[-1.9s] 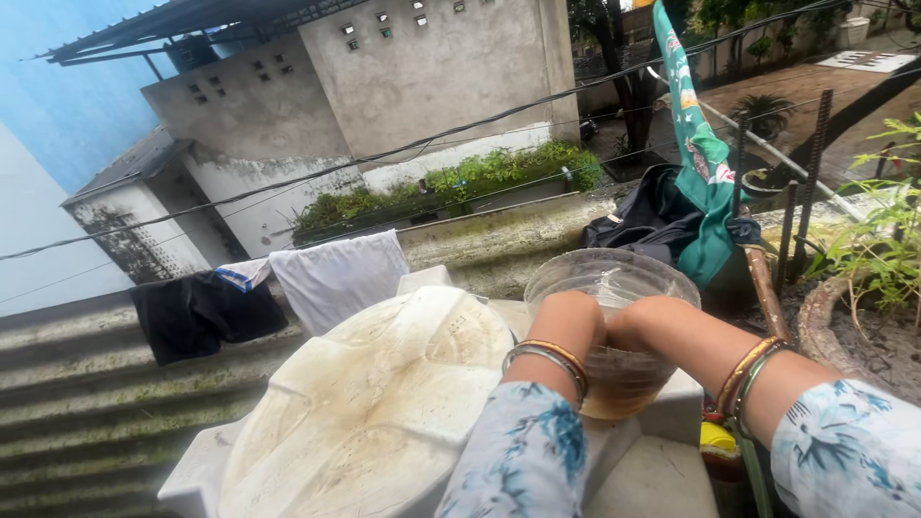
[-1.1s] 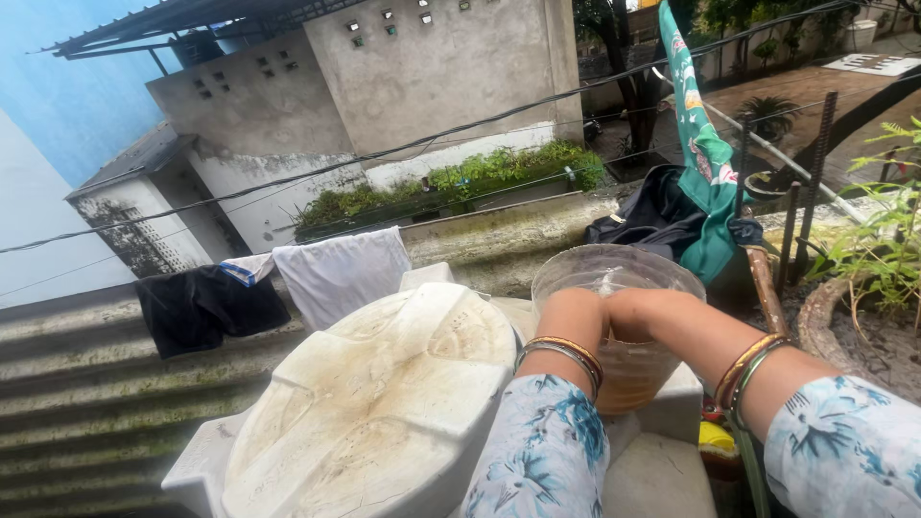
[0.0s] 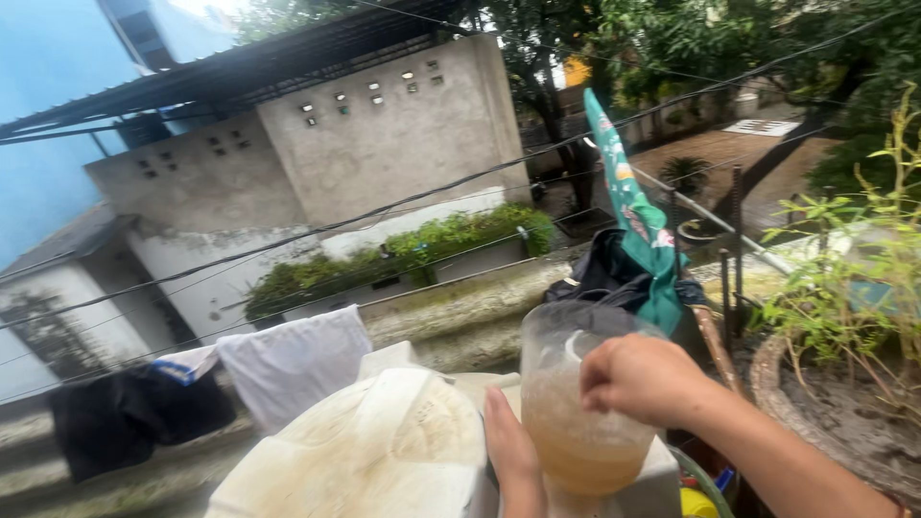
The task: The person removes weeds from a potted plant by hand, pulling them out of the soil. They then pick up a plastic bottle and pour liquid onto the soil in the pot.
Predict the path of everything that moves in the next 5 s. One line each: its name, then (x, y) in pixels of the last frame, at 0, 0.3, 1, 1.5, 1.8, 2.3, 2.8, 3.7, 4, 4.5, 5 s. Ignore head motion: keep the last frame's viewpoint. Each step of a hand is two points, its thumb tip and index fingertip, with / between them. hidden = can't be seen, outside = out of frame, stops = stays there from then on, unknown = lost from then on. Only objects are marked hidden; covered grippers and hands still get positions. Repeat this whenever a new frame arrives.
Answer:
cut-off clear plastic bottle: (589, 400) (652, 356) (734, 290) (732, 300) (725, 297) (729, 298) (734, 301) (791, 261) (798, 272) (735, 282) (757, 300)
left hand: (496, 395)/(497, 385) (566, 400)/(614, 384) (650, 315)/(676, 304) (667, 313)/(685, 306) (661, 308)/(668, 298) (669, 306)/(666, 293) (668, 311)/(672, 299) (709, 275)/(720, 269) (715, 278)/(728, 277) (659, 312)/(690, 302) (676, 311)/(699, 309)
right hand: (586, 406)/(591, 399) (625, 334)/(628, 332) (878, 257)/(877, 270) (868, 288)/(855, 293) (865, 284)/(857, 292) (868, 295)/(852, 297) (871, 299)/(857, 299) outside outside outside (910, 272)/(897, 282)

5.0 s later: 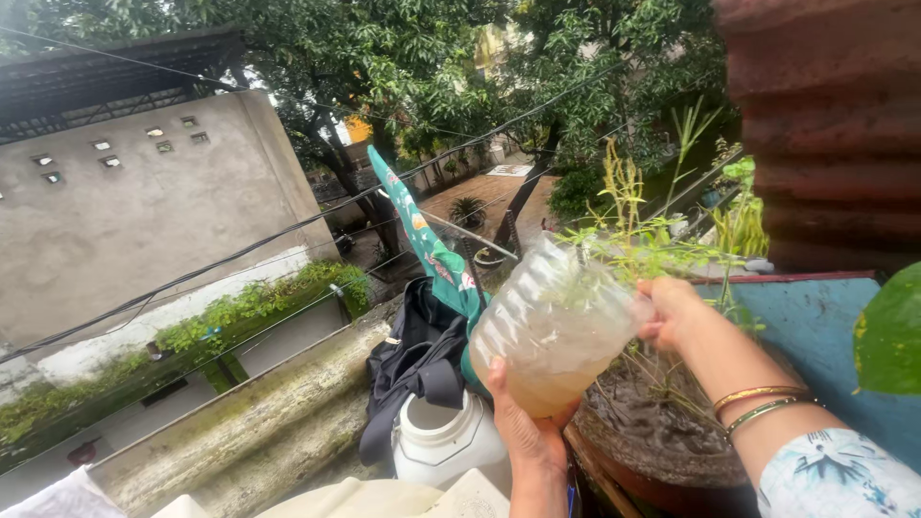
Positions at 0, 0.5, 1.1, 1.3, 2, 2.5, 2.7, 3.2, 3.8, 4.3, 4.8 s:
cut-off clear plastic bottle: (553, 328) (570, 326) (560, 336) (563, 335) (551, 337) (444, 392) (414, 435) outside (343, 499) stops
left hand: (491, 367)/(511, 352) (513, 361)/(520, 347) (497, 380)/(522, 357) (503, 375)/(526, 357) (490, 391)/(521, 363) (377, 466)/(428, 423) (356, 496)/(384, 461) (324, 487)/(257, 501) (574, 403)/(565, 391) (576, 383)/(575, 387) (548, 401)/(559, 409)
right hand: (642, 283)/(636, 292) (659, 301)/(650, 309) (647, 264)/(652, 284) (645, 283)/(641, 296) (640, 246)/(634, 255) (455, 383)/(498, 371) (414, 437)/(459, 422) outside/(356, 457) (648, 418)/(633, 400) (629, 393)/(627, 389) (625, 405)/(623, 397)

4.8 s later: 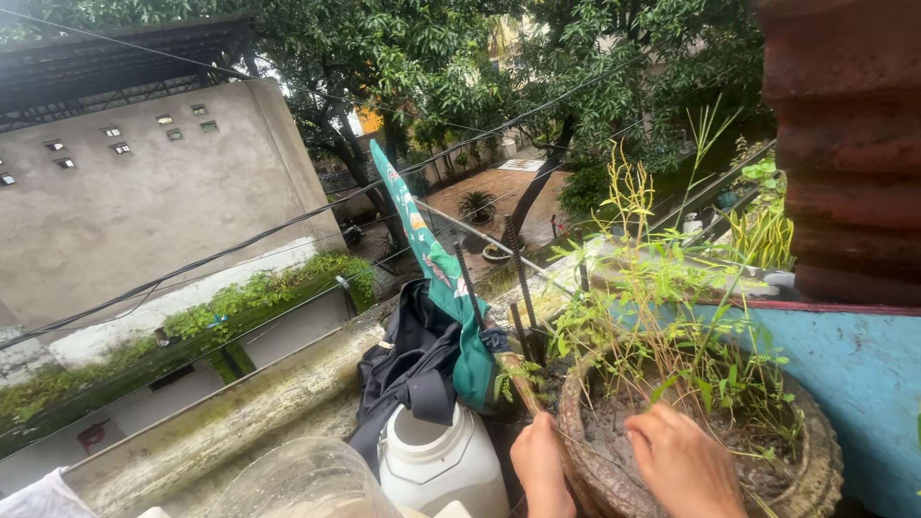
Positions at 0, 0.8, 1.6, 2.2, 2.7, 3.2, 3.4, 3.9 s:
left hand: (548, 420)/(560, 428) (597, 408)/(572, 389) (575, 407)/(562, 391) (602, 421)/(564, 396) (644, 420)/(626, 387) (647, 432)/(628, 395) stops
right hand: (635, 431)/(633, 421) (640, 442)/(633, 425) (637, 439)/(634, 429) (638, 438)/(631, 407) (726, 437)/(733, 435) (697, 433)/(707, 415) (696, 438)/(697, 432) (692, 441)/(693, 433)

